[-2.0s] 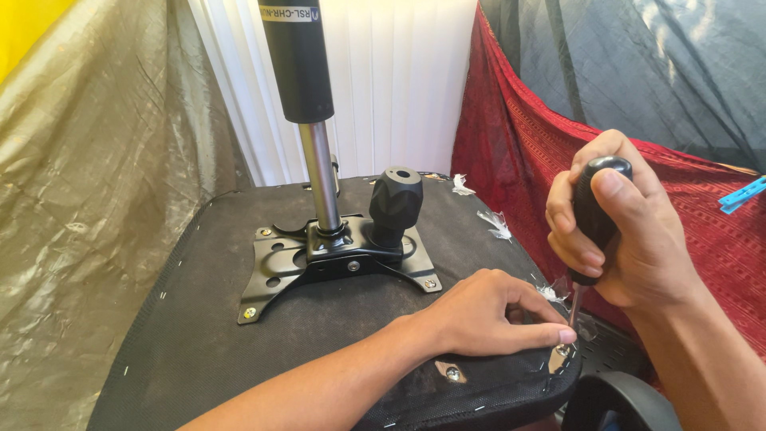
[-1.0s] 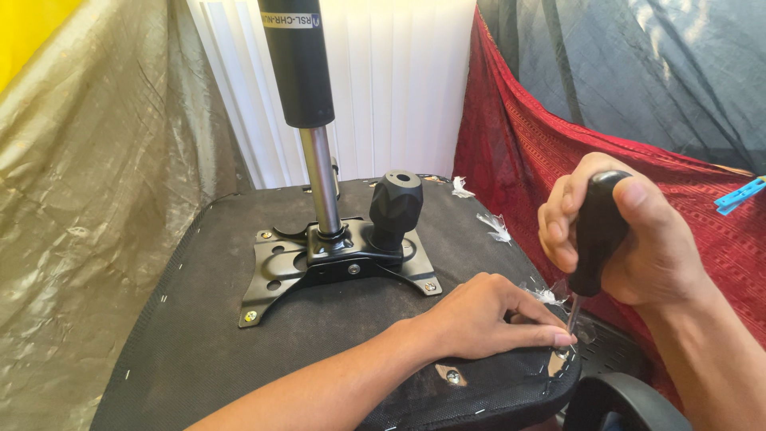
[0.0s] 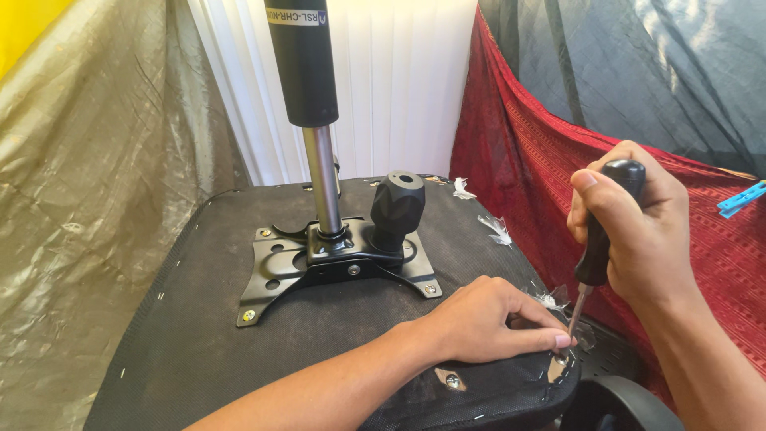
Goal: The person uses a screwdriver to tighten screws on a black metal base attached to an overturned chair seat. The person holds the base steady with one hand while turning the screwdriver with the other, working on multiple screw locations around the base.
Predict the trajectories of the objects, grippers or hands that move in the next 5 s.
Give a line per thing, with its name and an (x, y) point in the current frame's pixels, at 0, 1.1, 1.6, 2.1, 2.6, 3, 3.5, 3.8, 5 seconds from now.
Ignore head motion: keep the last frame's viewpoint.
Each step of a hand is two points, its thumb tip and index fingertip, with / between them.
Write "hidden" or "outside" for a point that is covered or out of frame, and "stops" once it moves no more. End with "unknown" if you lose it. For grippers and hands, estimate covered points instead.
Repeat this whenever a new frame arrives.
black-handled screwdriver: (596, 245) (468, 193) (480, 207) (490, 237) (474, 184) (474, 199) (517, 240) (538, 267) (349, 166)
black chair seat with metal base and gas lift: (342, 285) (356, 284) (354, 287) (329, 272) (332, 265) (335, 263) (360, 268) (368, 273) (346, 273)
left hand: (562, 344)/(565, 338) (353, 231)/(298, 214) (355, 221)/(327, 219) (335, 200)/(320, 207) (336, 197)/(327, 195) (334, 195)/(330, 192) (362, 194)/(366, 185) (375, 203)/(378, 192) (355, 223)/(360, 203)
right hand: (584, 175)/(590, 188) (449, 209)/(464, 215) (461, 222)/(474, 228) (462, 249)/(498, 257) (454, 202)/(492, 201) (454, 218)/(484, 221) (491, 266)/(528, 272) (510, 297)/(545, 298) (301, 143)/(329, 180)

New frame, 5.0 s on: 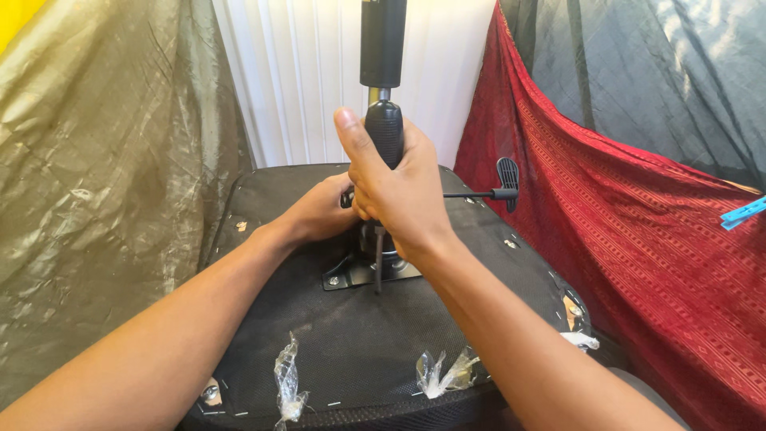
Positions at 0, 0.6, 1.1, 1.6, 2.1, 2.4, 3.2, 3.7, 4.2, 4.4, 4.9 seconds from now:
black-handled screwdriver: (385, 146) (385, 132) (353, 146) (357, 148) (350, 145) (353, 141) (361, 132) (346, 148) (353, 137) (349, 142) (348, 148)
left hand: (374, 208)/(380, 189) (333, 229)/(356, 239) (335, 244)/(350, 243) (335, 245)/(350, 244) (337, 251)/(347, 248) (336, 248)/(346, 249) (338, 251)/(357, 249) (341, 255)/(359, 253) (342, 251)/(358, 249) stops
right hand: (342, 118)/(363, 159) (358, 100)/(353, 124) (316, 121)/(338, 113) (320, 124)/(340, 115) (314, 125)/(336, 119) (326, 120)/(321, 123) (343, 118)/(327, 119) (315, 133)/(331, 129) (333, 122)/(339, 145) (324, 125)/(333, 137) (323, 134)/(332, 123)

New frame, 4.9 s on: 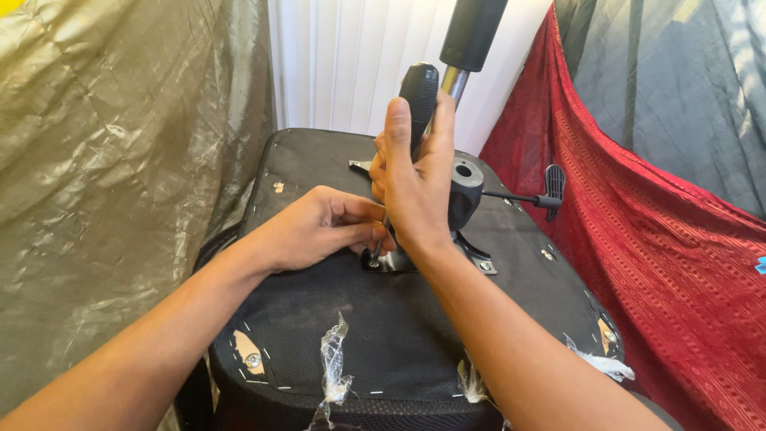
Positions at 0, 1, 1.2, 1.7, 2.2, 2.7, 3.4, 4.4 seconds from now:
black-handled screwdriver: (416, 126) (423, 117) (428, 113) (400, 143) (407, 141) (399, 150) (405, 148) (408, 143)
left hand: (381, 231)/(399, 231) (379, 233)/(397, 235) (379, 234)/(396, 235) (380, 233)/(392, 237) (381, 239)/(381, 240) (381, 236)/(386, 240) (383, 233)/(395, 235) (380, 234)/(387, 238)
right hand: (396, 107)/(402, 96) (407, 106)/(398, 91) (418, 102)/(399, 99) (428, 93)/(388, 117) (463, 79)/(411, 157) (452, 83)/(388, 123) (459, 88)/(392, 116) (466, 87)/(391, 120)

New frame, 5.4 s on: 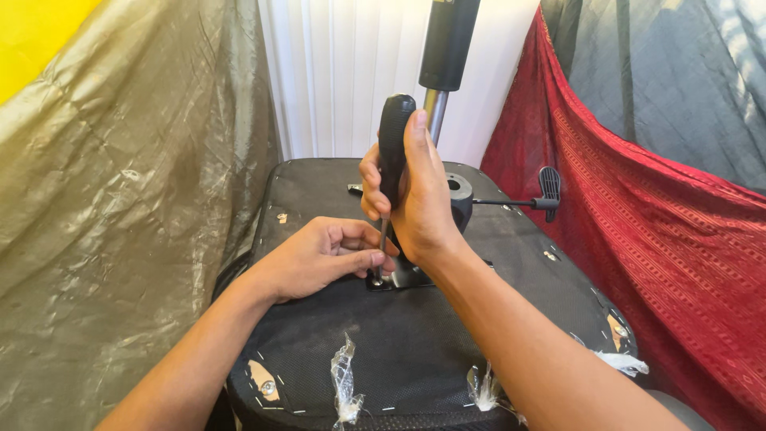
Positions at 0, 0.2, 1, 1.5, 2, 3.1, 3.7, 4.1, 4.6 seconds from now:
left hand: (378, 256)/(391, 254) (378, 256)/(389, 253) (377, 246)/(389, 247) (375, 248)/(385, 251) (351, 241)/(365, 238) (372, 269)/(378, 268) (365, 246)/(375, 243) stops
right hand: (428, 110)/(381, 141) (430, 112)/(366, 136) (424, 116)/(361, 139) (421, 117)/(380, 144) (428, 119)/(370, 143) (430, 119)/(379, 142) (424, 120)/(358, 142) (420, 119)/(384, 143) (432, 119)/(360, 142)

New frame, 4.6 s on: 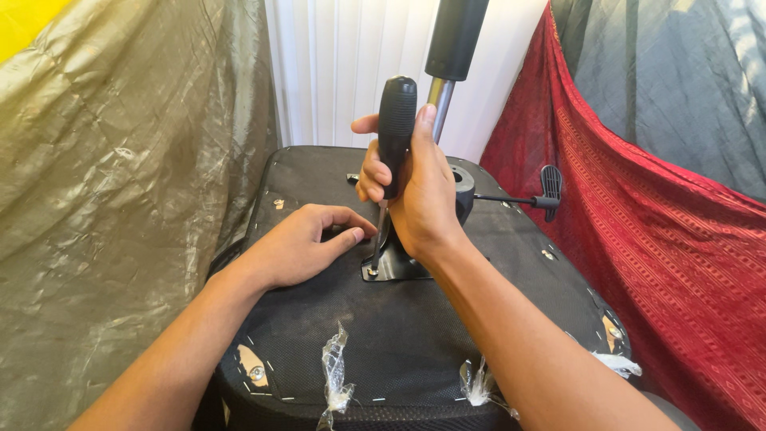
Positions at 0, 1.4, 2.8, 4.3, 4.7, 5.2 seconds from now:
left hand: (361, 235)/(373, 233) (361, 232)/(373, 233) (350, 236)/(371, 241) (352, 252)/(367, 255) (349, 252)/(367, 259) (363, 264)/(371, 261)
right hand: (435, 103)/(360, 126) (444, 102)/(367, 125) (438, 100)/(375, 132) (440, 99)/(377, 139) (441, 101)/(370, 138) (454, 105)/(381, 141)

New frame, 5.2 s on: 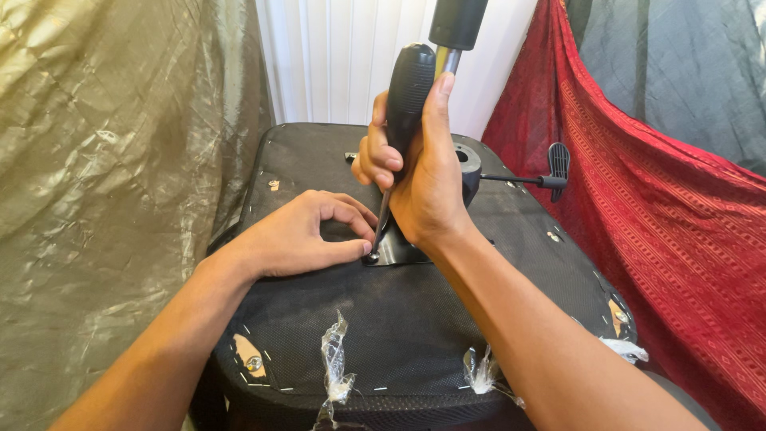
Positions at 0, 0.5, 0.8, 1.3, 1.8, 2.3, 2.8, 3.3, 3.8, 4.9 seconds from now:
left hand: (362, 253)/(370, 249) (364, 248)/(369, 248) (364, 245)/(369, 248) (365, 244)/(368, 246) (364, 236)/(371, 234) (357, 229)/(371, 223) (359, 224)/(370, 224) (356, 227)/(369, 224) (365, 245)/(371, 243) (366, 249)/(372, 247)
right hand: (461, 78)/(380, 120) (453, 79)/(375, 118) (446, 78)/(375, 116) (447, 75)/(374, 110) (438, 70)/(364, 108) (442, 75)/(364, 117) (441, 74)/(360, 120) (446, 80)/(366, 119) (436, 82)/(371, 116) (443, 79)/(373, 119)

